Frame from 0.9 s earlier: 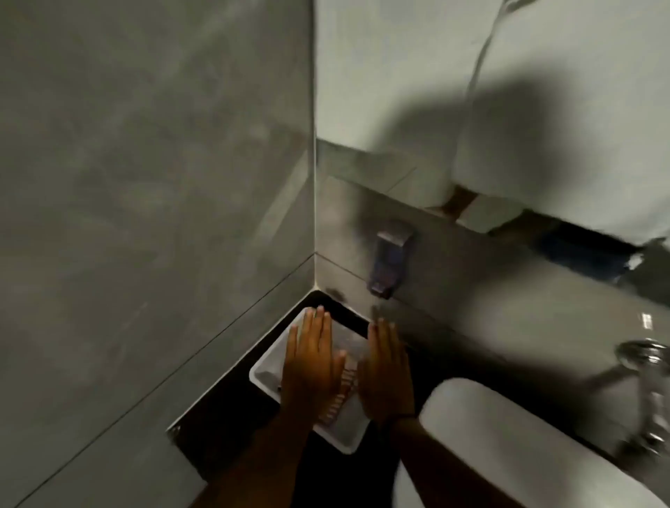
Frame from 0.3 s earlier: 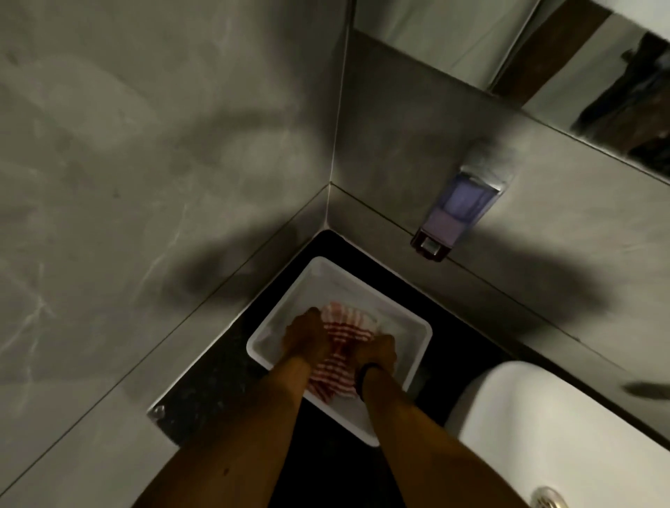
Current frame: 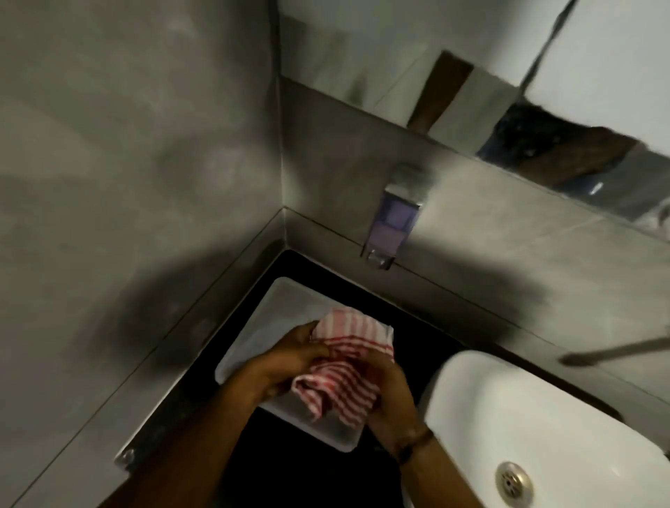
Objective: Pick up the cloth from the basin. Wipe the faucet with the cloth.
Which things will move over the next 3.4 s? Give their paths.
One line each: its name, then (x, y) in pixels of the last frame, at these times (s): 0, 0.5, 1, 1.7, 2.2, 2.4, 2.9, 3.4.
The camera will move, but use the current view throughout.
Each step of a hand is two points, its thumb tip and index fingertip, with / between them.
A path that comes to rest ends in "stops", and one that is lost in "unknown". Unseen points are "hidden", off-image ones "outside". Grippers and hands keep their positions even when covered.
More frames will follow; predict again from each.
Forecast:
red and white checked cloth: (343, 364) outside outside outside outside outside outside outside
left hand: (337, 350)/(340, 326) (495, 452)/(459, 379) (505, 449)/(469, 398) (501, 441)/(466, 401) (509, 448)/(473, 401) (520, 447)/(505, 377) (515, 448)/(490, 396) (513, 462)/(462, 408)
right hand: (356, 349)/(343, 347) outside (642, 362)/outside (651, 376)/outside (646, 375)/(652, 356) outside outside outside

